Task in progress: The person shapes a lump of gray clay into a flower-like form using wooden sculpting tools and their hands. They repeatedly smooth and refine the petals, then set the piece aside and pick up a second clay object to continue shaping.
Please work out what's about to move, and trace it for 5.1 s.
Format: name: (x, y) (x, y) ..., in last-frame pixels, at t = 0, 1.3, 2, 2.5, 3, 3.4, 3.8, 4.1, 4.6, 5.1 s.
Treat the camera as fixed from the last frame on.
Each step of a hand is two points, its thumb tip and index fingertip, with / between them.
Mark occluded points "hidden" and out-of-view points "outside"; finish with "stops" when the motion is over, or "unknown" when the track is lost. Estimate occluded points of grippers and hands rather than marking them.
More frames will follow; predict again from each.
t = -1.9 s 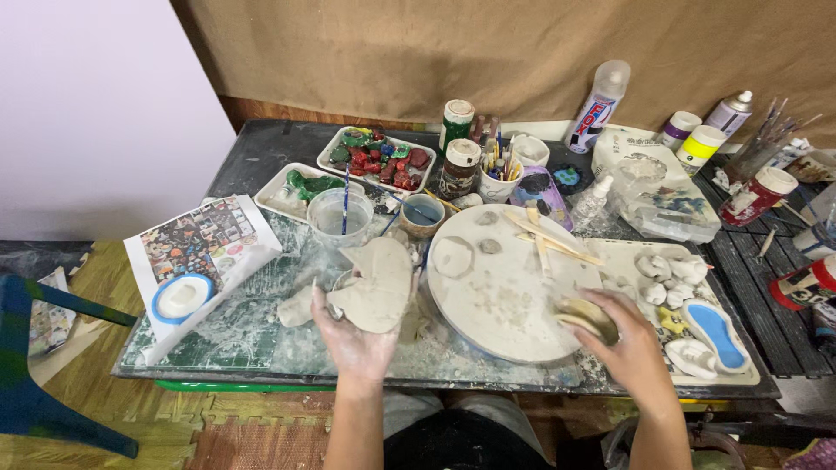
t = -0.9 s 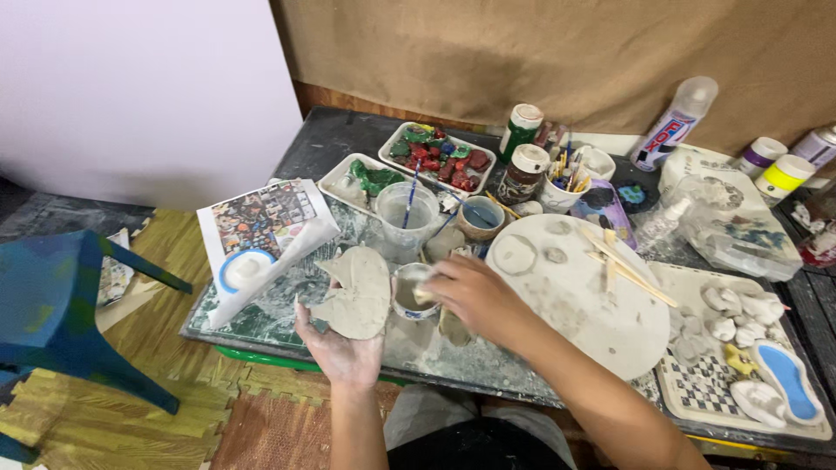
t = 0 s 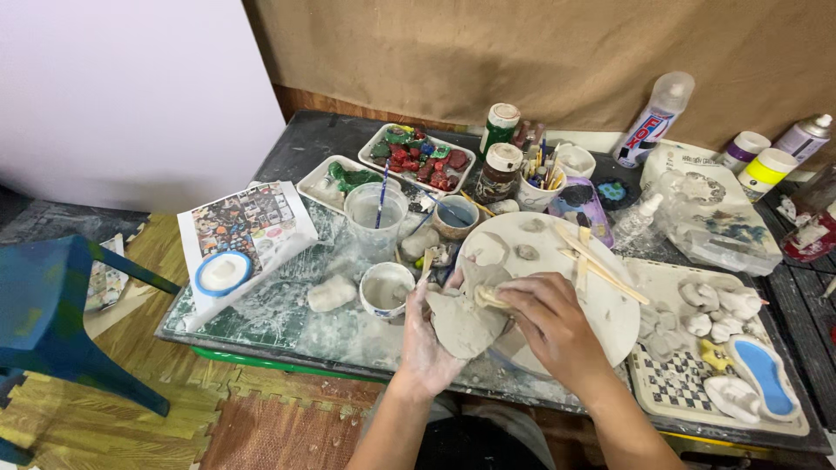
flat gray clay piece: (466, 313) (364, 297) (405, 323) (441, 330) (468, 324) (504, 321) (520, 324) (518, 324) stops
folded yellowish sponge: (492, 299) (417, 291) (431, 283) (468, 295) (515, 305) (558, 309) (565, 320) (548, 322) (542, 326) (535, 332)
left hand: (421, 279)/(471, 264) (306, 290)/(352, 254) (354, 295)/(396, 277) (396, 294)/(442, 279) (429, 290)/(473, 279) (469, 286)/(510, 278) (485, 288)/(522, 280) (481, 288)/(521, 278) stops
right hand: (503, 321)/(490, 300) (423, 303)/(409, 288) (430, 294)/(433, 272) (466, 309)/(468, 287) (512, 315)/(519, 293) (557, 318)/(567, 297) (544, 332)/(549, 317) (542, 333)/(546, 316) (540, 344)/(539, 328) (546, 356)/(539, 329)

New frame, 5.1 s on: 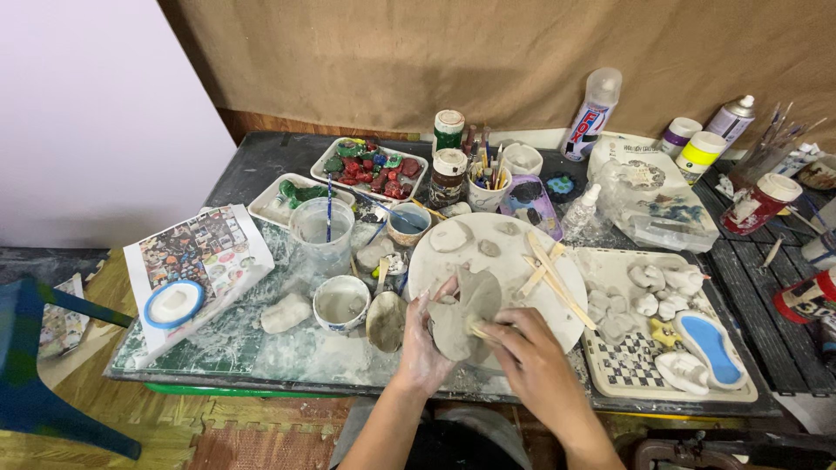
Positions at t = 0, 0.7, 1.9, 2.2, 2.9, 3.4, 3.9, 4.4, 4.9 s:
folded yellowish sponge: (481, 329) (464, 350) (461, 352) (492, 328) (479, 348) (518, 334) (504, 305) (448, 330) (467, 344)
right hand: (493, 351)/(483, 326) (485, 371)/(469, 350) (474, 368)/(469, 349) (488, 343)/(486, 322) (480, 365)/(474, 341) (508, 343)/(507, 317) (498, 323)/(502, 303) (454, 350)/(445, 323) (465, 358)/(458, 328)

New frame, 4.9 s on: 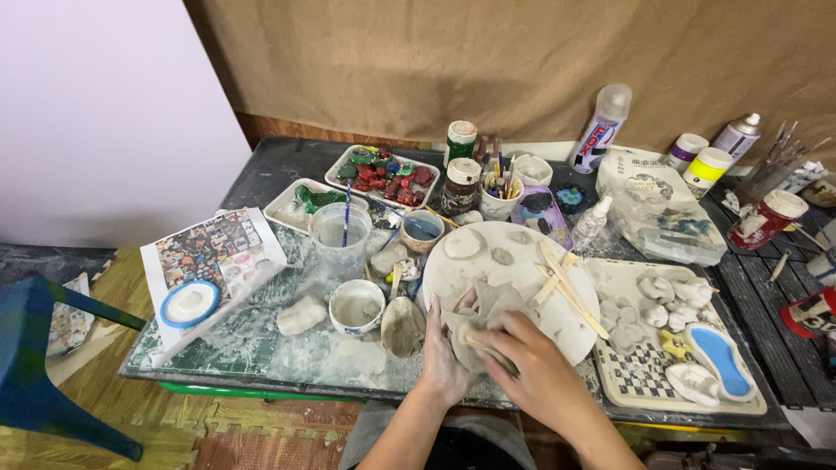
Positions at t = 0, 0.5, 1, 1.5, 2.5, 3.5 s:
flat gray clay piece: (485, 321) (489, 318) (486, 318) (473, 314) (334, 302) (395, 308)
folded yellowish sponge: (483, 345) (488, 369) (501, 361) (499, 348) (453, 298) (473, 302)
left hand: (432, 296)/(479, 282) (434, 297)/(481, 283) (435, 301)/(479, 287) (428, 302)/(461, 277) (298, 318)/(309, 276) (361, 313)/(375, 279)
right hand: (481, 358)/(474, 329) (488, 379)/(474, 349) (495, 375)/(482, 347) (497, 365)/(489, 334) (450, 302)/(449, 278) (477, 287)/(466, 269)

